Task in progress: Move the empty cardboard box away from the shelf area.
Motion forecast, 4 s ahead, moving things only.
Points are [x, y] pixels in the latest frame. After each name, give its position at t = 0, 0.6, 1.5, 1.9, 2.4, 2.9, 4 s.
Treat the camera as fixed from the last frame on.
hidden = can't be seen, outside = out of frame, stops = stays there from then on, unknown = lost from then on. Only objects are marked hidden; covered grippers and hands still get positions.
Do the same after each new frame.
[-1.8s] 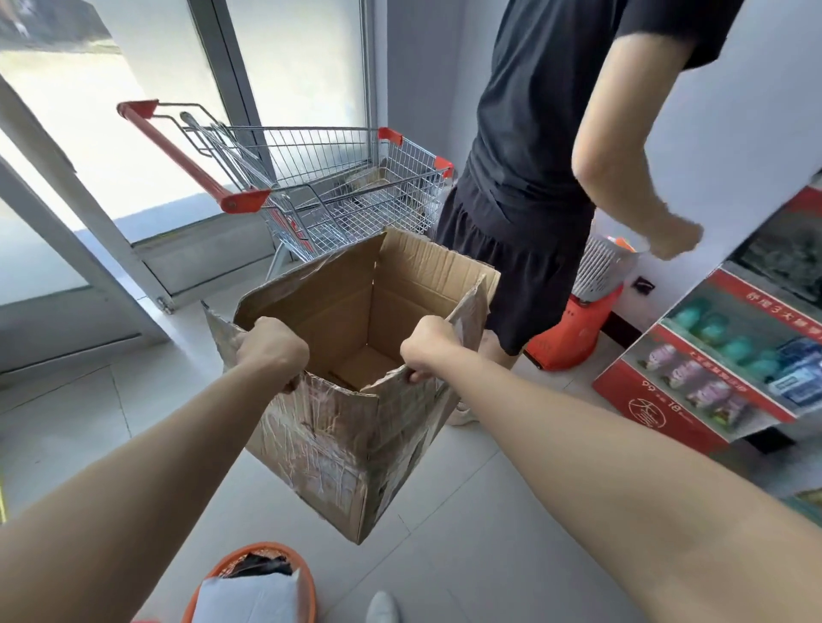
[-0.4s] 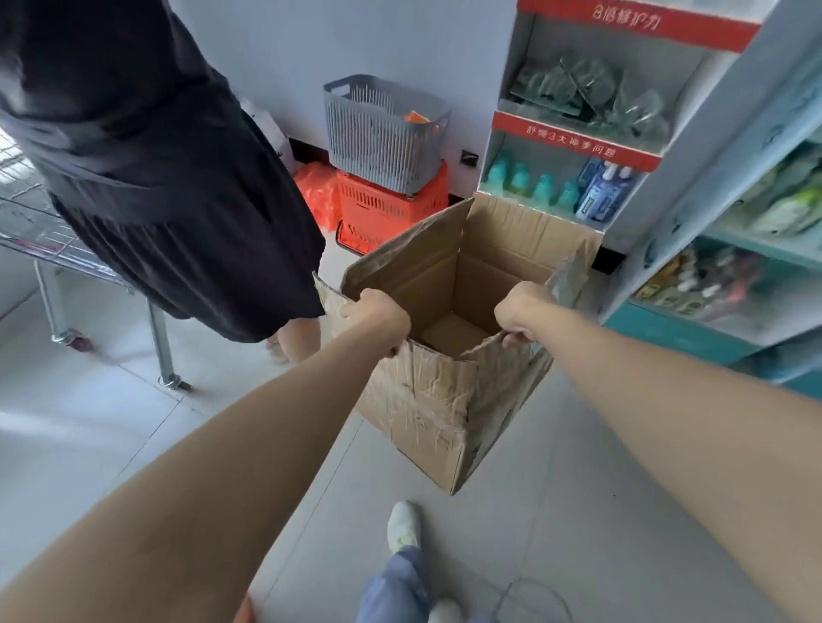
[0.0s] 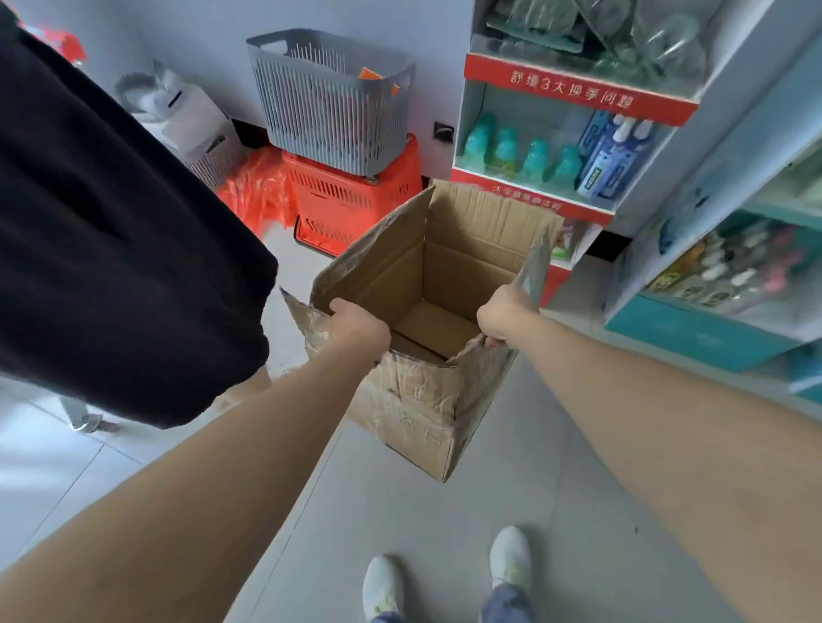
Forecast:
worn taped cardboard box: [422, 354] [431, 324] [451, 333] [451, 333] hidden hidden hidden

